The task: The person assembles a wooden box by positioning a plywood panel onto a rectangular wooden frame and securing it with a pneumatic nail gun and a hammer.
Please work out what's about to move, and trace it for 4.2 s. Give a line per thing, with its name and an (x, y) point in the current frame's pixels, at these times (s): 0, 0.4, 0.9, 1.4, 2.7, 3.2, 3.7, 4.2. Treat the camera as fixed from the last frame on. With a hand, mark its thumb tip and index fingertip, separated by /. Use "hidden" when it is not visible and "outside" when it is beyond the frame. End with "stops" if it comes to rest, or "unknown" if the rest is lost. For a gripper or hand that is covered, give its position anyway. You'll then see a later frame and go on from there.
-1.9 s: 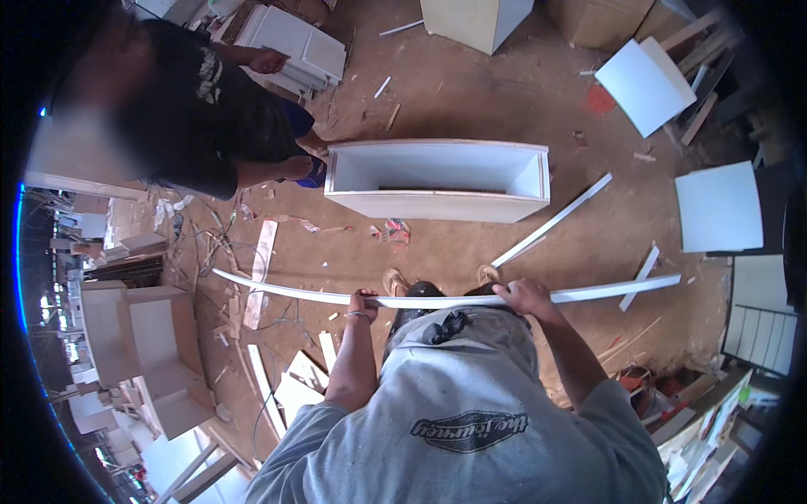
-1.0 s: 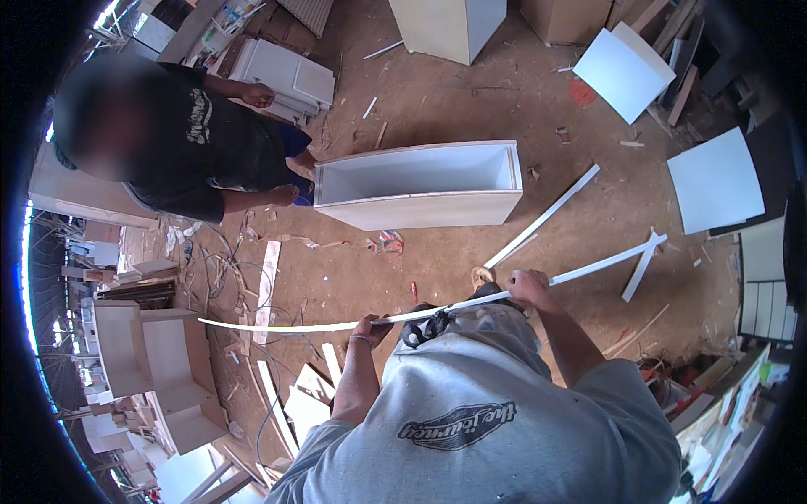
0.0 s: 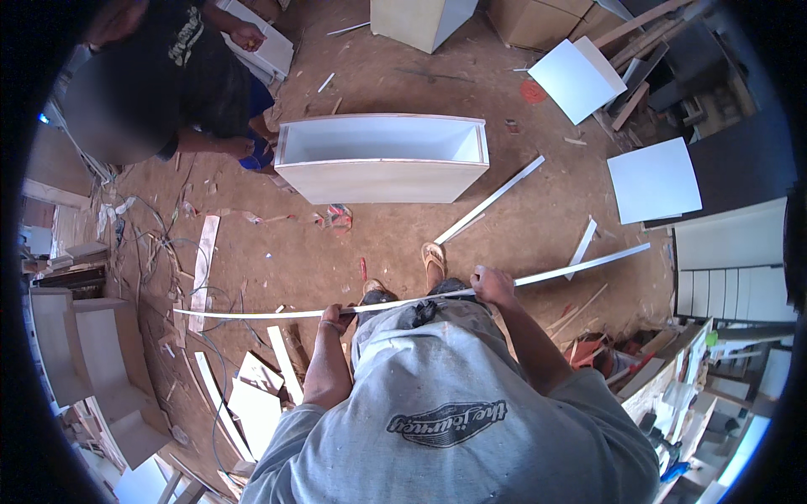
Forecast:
long white wooden strip: (416, 300) (406, 293) (409, 294) (388, 294) (380, 268) (614, 113) (629, 75) (615, 50)
left hand: (337, 303)/(346, 305) (329, 294)/(336, 300) (339, 292)/(345, 300) (331, 297)/(337, 294) (326, 269)/(333, 266) (637, 129)/(626, 135) (638, 75)/(635, 87) (618, 67)/(616, 69)
right hand: (475, 277)/(480, 278) (471, 266)/(475, 266) (474, 268)/(479, 271) (481, 246)/(478, 236) (465, 254)/(465, 242) (549, 223)/(544, 222) (572, 262)/(575, 264) (610, 217)/(608, 228)

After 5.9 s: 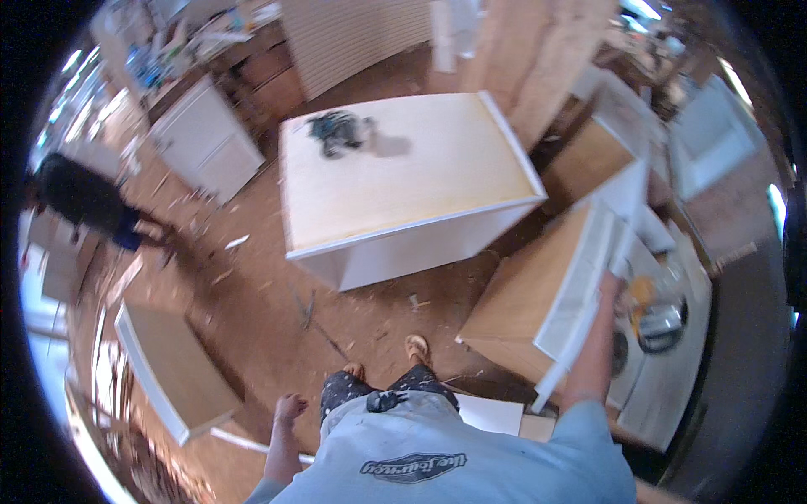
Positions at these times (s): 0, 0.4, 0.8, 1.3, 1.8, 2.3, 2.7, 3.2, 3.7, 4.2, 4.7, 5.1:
long white wooden strip: (613, 280) (572, 283) (584, 259) hidden hidden hidden hidden hidden hidden hidden hidden hidden
left hand: (290, 399)/(294, 401) (324, 393)/(324, 397) (291, 434)/(294, 432) (235, 503)/(243, 499) outside outside/(133, 497) outside outside outside outside outside outside
right hand: (590, 275)/(591, 281) (574, 303)/(587, 292) (527, 294)/(531, 286) (217, 437)/(218, 433) (202, 439)/(204, 438) outside outside (231, 488)/(233, 484) outside outside outside outside

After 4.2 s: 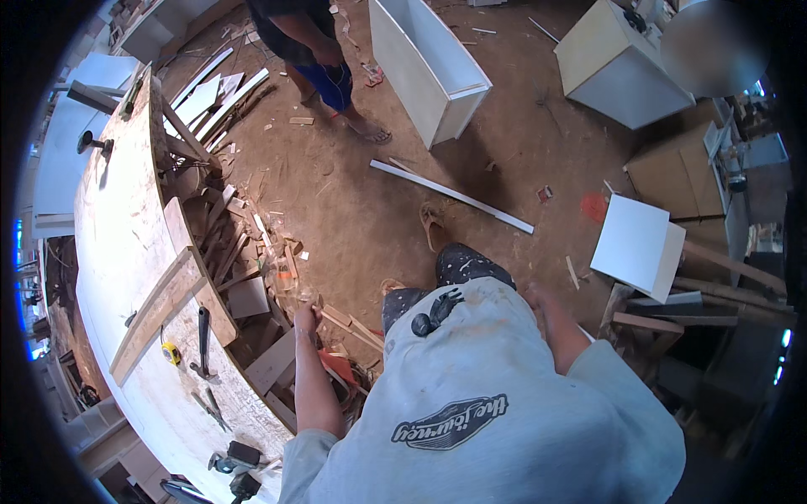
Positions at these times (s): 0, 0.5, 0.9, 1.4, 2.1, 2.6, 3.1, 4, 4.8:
open rectangular plywood box: (426, 66) (426, 66) (426, 66) (426, 66) (421, 54) (403, 70) (386, 82) (379, 89) (377, 86)
left hand: (314, 299)/(321, 301) (392, 214)/(395, 211) (331, 202)/(333, 204) (322, 126)/(323, 132) (269, 83)/(270, 89) (290, 34)/(287, 42) (319, 30)/(319, 35) (353, 42)/(368, 42) (353, 37)/(373, 38)
right hand: (519, 292)/(516, 296) (499, 269)/(495, 269) (479, 192)/(472, 193) (449, 95)/(446, 99) (454, 36)/(463, 34) (435, 47)/(440, 45) (385, 67)/(395, 60) (377, 77)/(391, 71) (371, 74)/(390, 67)

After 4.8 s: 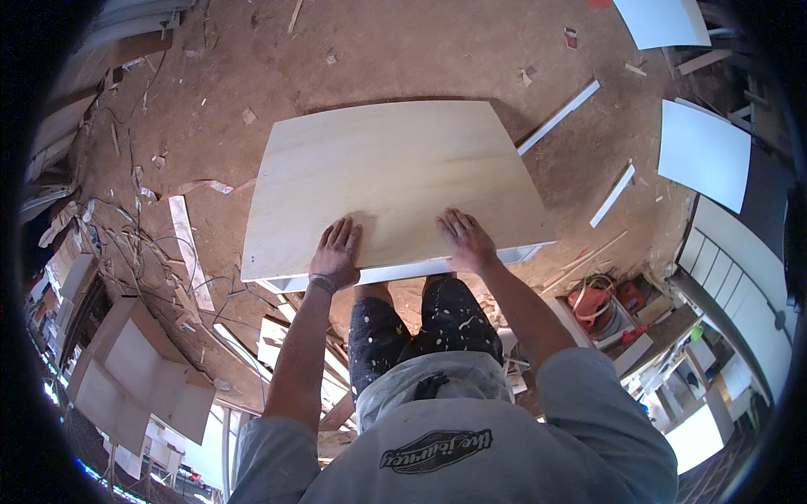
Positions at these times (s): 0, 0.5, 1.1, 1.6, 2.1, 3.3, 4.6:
open rectangular plywood box: (393, 195) (400, 187) (386, 174) (366, 148) (357, 142) (230, 164) (274, 179)
left hand: (353, 264)/(356, 226) (353, 257)/(356, 219) (340, 214)/(349, 187) (330, 119)/(332, 107) (324, 106)/(319, 76) (222, 187)/(233, 187) (226, 199)/(220, 195)
right hand: (451, 254)/(440, 218) (453, 245)/(443, 211) (455, 206)/(443, 173) (454, 111)/(448, 95) (445, 97)/(443, 82) (250, 121)/(252, 107) (265, 100)/(261, 83)

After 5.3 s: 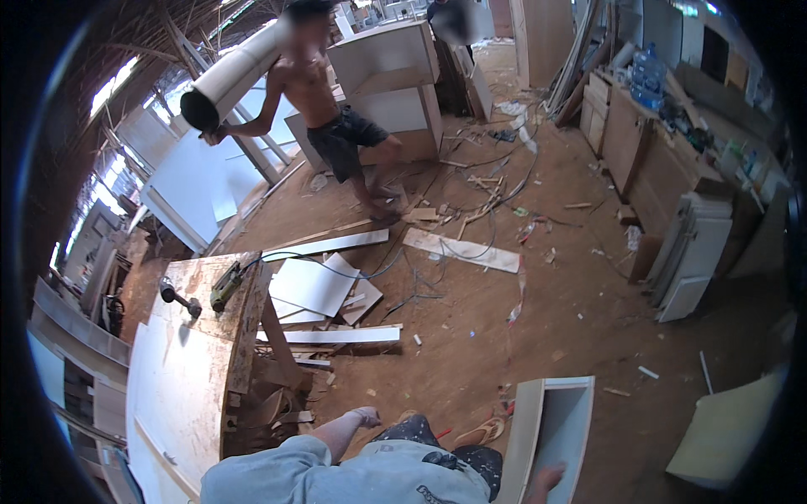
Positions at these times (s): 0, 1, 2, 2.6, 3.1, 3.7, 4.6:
open rectangular plywood box: (550, 447) (539, 472) stops
left hand: (377, 427)/(370, 428) (350, 421)/(348, 422) (363, 410)/(362, 410) (374, 400)/(374, 402) (390, 393)/(390, 392) (372, 385)/(375, 388) (341, 457)/(341, 452)
right hand: (547, 464)/(560, 459) (442, 472)/(448, 471) (438, 467)/(441, 467) (447, 461)/(450, 461) (456, 465)/(457, 469) (457, 418)/(459, 422) outside

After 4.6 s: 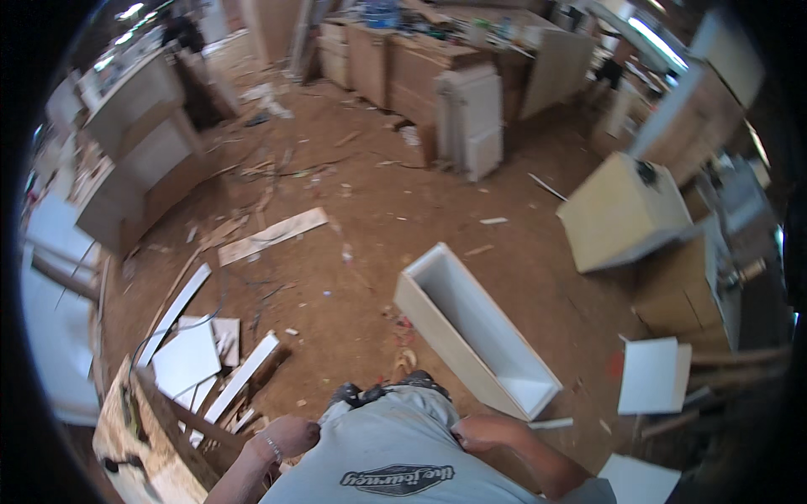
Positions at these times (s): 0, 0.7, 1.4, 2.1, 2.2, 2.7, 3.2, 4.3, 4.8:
left hand: (317, 440)/(315, 438) (294, 472)/(298, 467) (293, 468)/(299, 463) (285, 455)/(291, 449) (284, 460)/(290, 454) (290, 455)/(295, 450) (302, 453)/(308, 449) (315, 400)/(321, 396) (330, 361)/(335, 357)
right hand: (464, 442)/(462, 439) (450, 482)/(449, 474) (445, 473)/(443, 477) (442, 469)/(440, 465) (445, 471)/(443, 467) (461, 466)/(454, 463) (461, 453)/(458, 451) (452, 426)/(449, 429) (401, 360)/(402, 359)

